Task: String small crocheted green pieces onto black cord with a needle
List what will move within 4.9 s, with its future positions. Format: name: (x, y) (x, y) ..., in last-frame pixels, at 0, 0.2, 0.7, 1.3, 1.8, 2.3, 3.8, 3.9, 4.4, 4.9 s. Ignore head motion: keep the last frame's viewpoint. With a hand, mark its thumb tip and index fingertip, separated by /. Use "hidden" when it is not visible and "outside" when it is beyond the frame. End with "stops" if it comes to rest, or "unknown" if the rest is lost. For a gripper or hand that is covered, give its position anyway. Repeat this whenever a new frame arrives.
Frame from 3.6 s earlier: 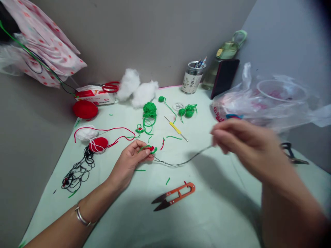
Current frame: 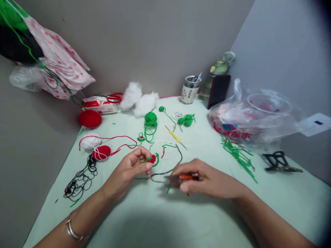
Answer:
small green and red crocheted piece: (154, 159) (148, 153) (134, 144) (119, 135) stops
small green and red crocheted piece: (130, 159) (130, 159) (130, 159) (139, 153) (143, 152) hidden (155, 162) stops
orange thread snips: (182, 180) (170, 197) stops
needle threaded with black cord: (177, 164) (177, 164) (177, 164) (166, 174) (159, 172) (167, 158) (158, 166) stops
left hand: (154, 163)/(151, 161) (146, 154)/(147, 149) (128, 145)/(130, 146) (141, 157)/(139, 156) (145, 152)/(144, 153) (152, 181)/(156, 183) (157, 160)/(155, 160) stops
right hand: (175, 188)/(171, 188) (170, 170)/(168, 176) (179, 147)/(176, 149) (181, 147)/(177, 150) (176, 150)/(174, 146) (187, 137)/(187, 137) (167, 166)/(165, 170) (167, 166)/(166, 170) (170, 167)/(167, 172) (169, 167)/(166, 173)

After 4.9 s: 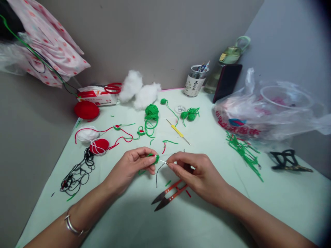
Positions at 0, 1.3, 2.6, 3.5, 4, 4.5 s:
small green and red crocheted piece: (155, 158) (158, 162) (158, 171) (156, 164) (156, 164) (155, 160)
needle threaded with black cord: (162, 165) (163, 165) (158, 185) (215, 138) (220, 137) (167, 154)
left hand: (157, 157)/(158, 158) (158, 157)/(160, 158) (168, 174)/(160, 170) (158, 163)/(153, 162) (158, 163)/(153, 162) (159, 160)/(154, 159)
right hand: (171, 165)/(168, 170) (170, 162)/(168, 168) (165, 171)/(164, 176) (290, 108)/(293, 109) (296, 110)/(301, 110) (178, 159)/(172, 159)

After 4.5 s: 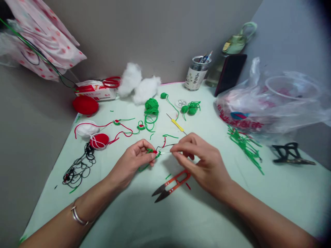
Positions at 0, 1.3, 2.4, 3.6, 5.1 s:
small green and red crocheted piece: (155, 154) (162, 160) (163, 160) (163, 155) (158, 152)
needle threaded with black cord: (167, 147) (173, 159) (212, 140) (171, 146) (165, 158)
left hand: (158, 153)/(154, 153) (153, 162)/(162, 164) (164, 162)/(161, 160) (165, 160)/(162, 157) (159, 152)/(155, 150)
right hand: (178, 152)/(172, 152) (174, 150)/(174, 155) (270, 98)/(287, 106) (169, 158)/(169, 164) (171, 160)/(168, 165)

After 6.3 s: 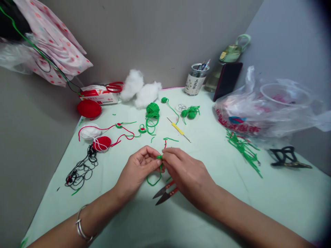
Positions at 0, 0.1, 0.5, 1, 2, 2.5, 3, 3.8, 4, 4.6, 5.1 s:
small green and red crocheted piece: (160, 158) (160, 158) (159, 158) (155, 150) (160, 157) (168, 164) (169, 166) (164, 160) (164, 159) stops
needle threaded with black cord: hidden hidden (175, 161) (202, 152) (164, 163) (171, 173) (196, 155) (167, 156) (172, 155) (169, 154) (168, 157)
left hand: (164, 159)/(159, 158) (165, 159)/(160, 159) (163, 157)/(154, 157) (156, 151)/(150, 150) (159, 159)/(157, 160) (164, 165)/(164, 164) (166, 164)/(163, 163) (164, 159)/(162, 157) (163, 154)/(163, 161) (163, 156)/(158, 157) (164, 158)/(158, 159)
right hand: (169, 163)/(162, 164) (169, 164)/(162, 163) (202, 145)/(196, 153) (232, 126)/(223, 126) (171, 163)/(169, 169) (168, 155)/(170, 165) (217, 119)/(223, 124) (171, 162)/(169, 162) (175, 163)/(169, 165) (181, 155)/(172, 154) (179, 159)/(174, 165)

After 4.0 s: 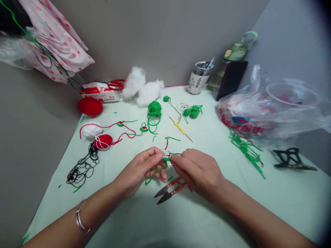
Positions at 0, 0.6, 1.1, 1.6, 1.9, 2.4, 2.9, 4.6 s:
needle threaded with black cord: (175, 154) (171, 153) (171, 156) (172, 157) (171, 159) (171, 159) (176, 166) (215, 143)
left hand: (165, 153)/(165, 160) (165, 156)/(160, 156) (166, 157)/(160, 158) (166, 157)/(162, 158) (165, 155)/(162, 156) (167, 157)/(163, 156) (167, 158)/(163, 157) (168, 163)/(162, 162)
right hand: (178, 162)/(171, 164) (184, 155)/(174, 154) (182, 159)/(176, 164) (180, 159)/(175, 164) (175, 159)/(176, 165) (171, 159)/(177, 165) (171, 158)/(174, 165) (284, 108)/(268, 118)

